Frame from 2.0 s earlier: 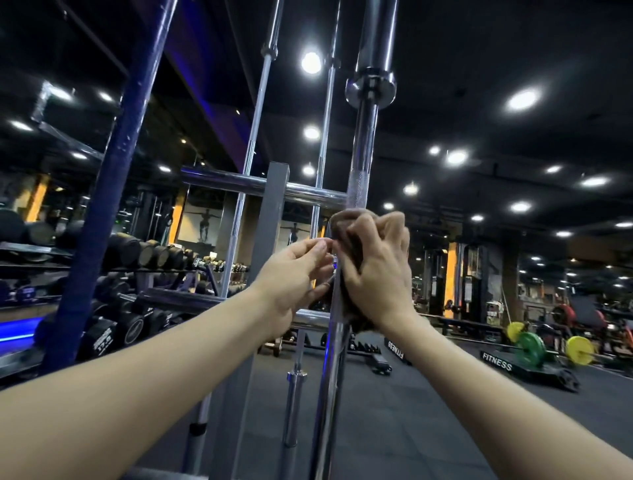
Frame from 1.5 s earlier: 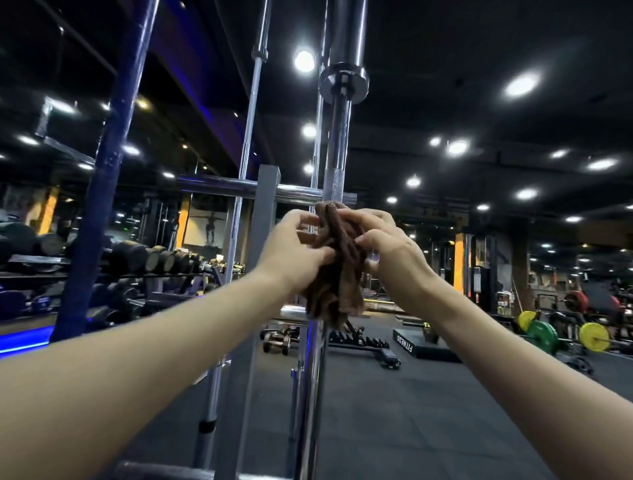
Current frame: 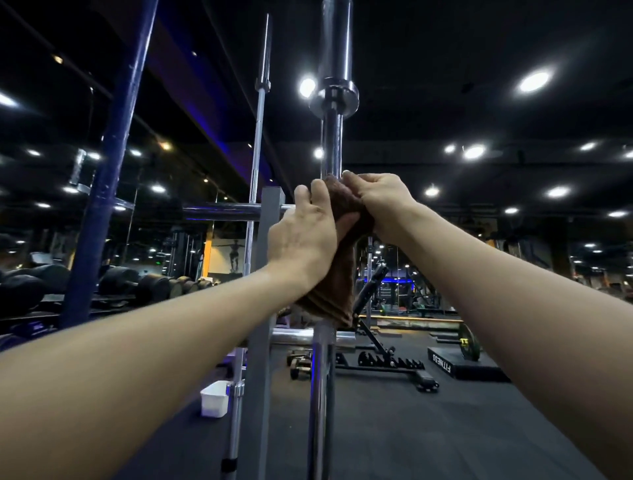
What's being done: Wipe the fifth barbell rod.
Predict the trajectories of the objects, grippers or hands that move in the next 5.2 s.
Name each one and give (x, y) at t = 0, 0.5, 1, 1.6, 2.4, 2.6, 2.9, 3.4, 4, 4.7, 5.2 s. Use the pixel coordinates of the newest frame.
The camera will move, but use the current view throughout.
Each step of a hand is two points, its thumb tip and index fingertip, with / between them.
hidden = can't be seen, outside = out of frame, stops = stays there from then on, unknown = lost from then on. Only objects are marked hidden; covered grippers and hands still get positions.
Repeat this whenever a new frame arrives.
brown cleaning cloth: (338, 255) (332, 259) (324, 276) (328, 271) (323, 382) (326, 314) (328, 393) (325, 431) (326, 395) (331, 330) (318, 344)
left hand: (354, 212)/(315, 192) (352, 220)/(316, 186) (350, 236)/(320, 205) (351, 225)/(321, 201) (353, 340)/(322, 310) (350, 270)/(317, 242) (357, 357)/(325, 323) (354, 390)/(321, 357) (350, 350)/(314, 320) (355, 290)/(320, 265) (335, 299)/(308, 278)
right hand: (338, 174)/(335, 189) (330, 179)/(330, 194) (328, 192)/(327, 207) (334, 197)/(330, 208) (333, 225)/(334, 229) (329, 223)/(327, 234) (336, 246)/(334, 252) (337, 255)/(335, 262) (337, 259)/(337, 273) (334, 250)/(333, 261) (324, 252)/(322, 265)

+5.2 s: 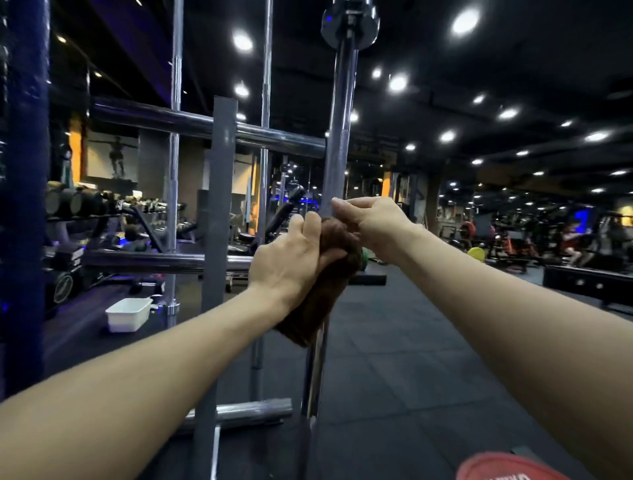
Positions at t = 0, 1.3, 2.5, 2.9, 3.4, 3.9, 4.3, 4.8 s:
brown cleaning cloth: (324, 282) (332, 226) (337, 230) (347, 215) (349, 219) (350, 229) (348, 255) (344, 286)
left hand: (344, 246)/(310, 223) (348, 218)/(319, 217) (337, 206)/(321, 204) (354, 200)/(330, 189) (360, 208)/(340, 195) (356, 224)/(337, 211) (357, 251)/(338, 233) (356, 286)/(340, 269)
right hand: (330, 201)/(328, 213) (340, 213)/(329, 221) (343, 200)/(338, 219) (352, 193)/(347, 213) (359, 197)/(345, 216) (352, 211)/(342, 230) (354, 222)/(339, 241) (339, 243)/(335, 248)

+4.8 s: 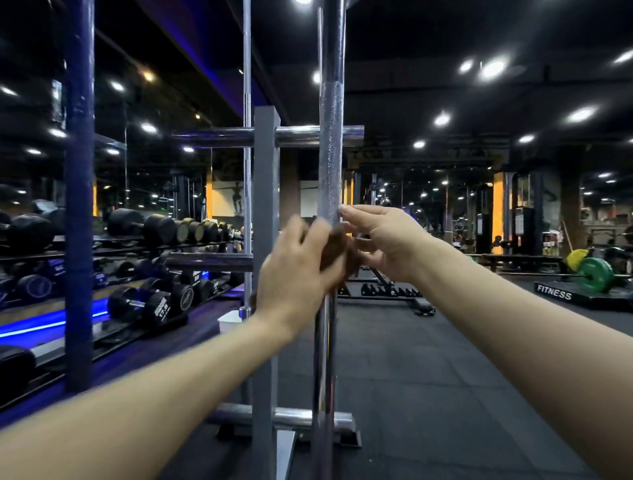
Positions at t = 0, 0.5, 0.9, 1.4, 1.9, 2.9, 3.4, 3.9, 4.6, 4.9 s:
brown cleaning cloth: (336, 252) (334, 279) (335, 336) (335, 350) (334, 313) (328, 375) (324, 416) (324, 409) outside (323, 420)
left hand: (350, 251)/(332, 234) (349, 280)/(329, 263) (344, 341)/(325, 328) (347, 351)/(328, 334) (343, 319)/(323, 305) (336, 386)/(314, 367) (332, 415)/(310, 401) (330, 413)/(307, 398) outside (328, 414)/(306, 403)
right hand: (334, 207)/(330, 212) (333, 230)/(326, 242) (334, 254)/(326, 257) (334, 256)/(327, 270) (335, 264)/(329, 280) (326, 313)/(324, 328) (327, 344)/(321, 364) (324, 374)/(319, 390) (325, 390)/(320, 407) (331, 375)/(324, 398)

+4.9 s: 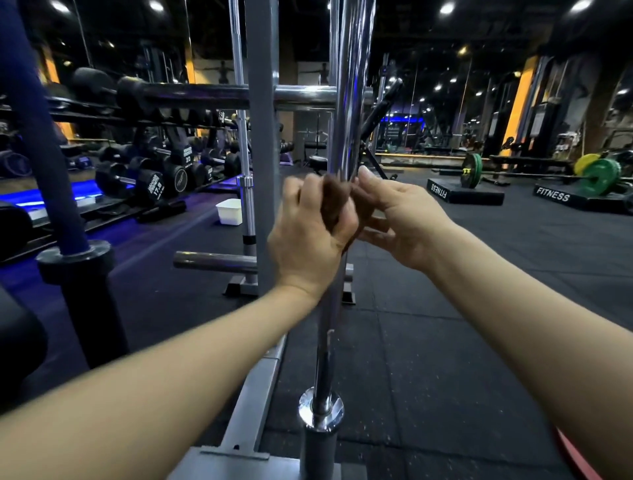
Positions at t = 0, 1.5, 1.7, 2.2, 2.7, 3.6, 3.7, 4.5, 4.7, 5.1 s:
brown cleaning cloth: (342, 206) (341, 203) (338, 271) (325, 276) (334, 248) (318, 334) (300, 336) (335, 338) (332, 330) (328, 226)
left hand: (349, 197)/(323, 191) (345, 193)/(321, 188) (342, 260)/(322, 253) (333, 255)/(311, 252) (335, 232)/(315, 223) (281, 281)/(281, 302) (267, 293)/(286, 314) (320, 331)/(321, 306) (333, 365)/(358, 323) (302, 291)/(315, 267)
right hand: (352, 167)/(344, 189) (360, 177)/(343, 201) (353, 195)/(341, 213) (350, 198)/(338, 218) (351, 208)/(341, 231) (331, 336)/(331, 336) (294, 375)/(314, 346) (353, 307)/(339, 288) (307, 327)/(323, 267) (331, 235)/(330, 179)

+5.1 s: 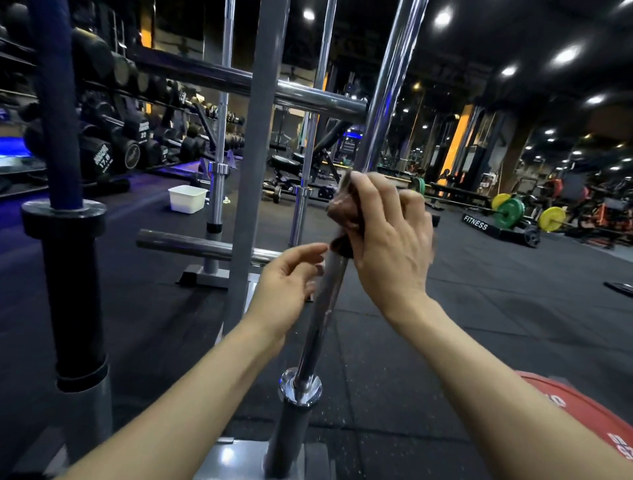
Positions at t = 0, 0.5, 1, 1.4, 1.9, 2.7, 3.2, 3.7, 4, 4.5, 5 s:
brown cleaning cloth: (348, 213) (344, 234) (336, 262) (332, 272) (325, 298) (325, 292) (322, 302) (325, 326) (318, 357) (318, 345) (315, 387)
left hand: (314, 269)/(332, 247) (315, 292)/(327, 272) (309, 302)/(322, 280) (305, 311)/(319, 288) (302, 331)/(316, 310) (299, 342)/(314, 323) (296, 355)/(309, 336) (297, 356)/(310, 337) (296, 355)/(310, 342) (296, 345)/(311, 340) (290, 329)/(311, 340)
right hand: (348, 221)/(358, 172) (324, 250)/(324, 224) (318, 272)/(315, 248) (314, 296)/(311, 267) (311, 320)/(306, 292) (319, 300)/(316, 273) (313, 312)/(312, 287) (320, 328)/(320, 304) (315, 331)/(332, 330) (322, 315)/(332, 319) (310, 356)/(327, 360)

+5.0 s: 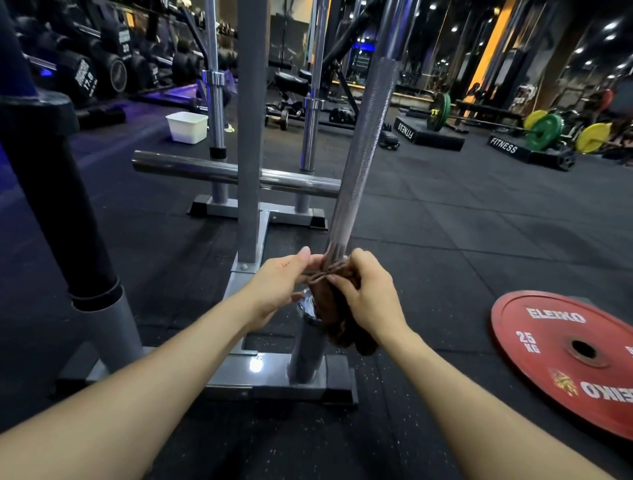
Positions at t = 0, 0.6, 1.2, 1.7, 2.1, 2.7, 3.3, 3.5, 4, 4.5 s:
brown cleaning cloth: (336, 305) (340, 287) (341, 240) (340, 246) (338, 246) (352, 293) (371, 301) (375, 209) (323, 240) (321, 256)
left hand: (308, 246)/(331, 259) (308, 249)/(330, 260) (309, 248)/(329, 261) (303, 250)/(328, 260) (303, 247)/(327, 258) (332, 278)/(329, 282) (369, 276)/(380, 277) (310, 238)/(319, 244) (296, 253)/(323, 271) (298, 261)/(320, 280)
right hand: (329, 274)/(349, 277) (337, 243)/(354, 253) (347, 201)/(367, 207) (341, 202)/(364, 207) (337, 205)/(357, 209) (369, 229)/(378, 255) (370, 258)/(367, 257) (379, 192)/(389, 188) (334, 213)/(354, 204) (330, 228)/(348, 217)

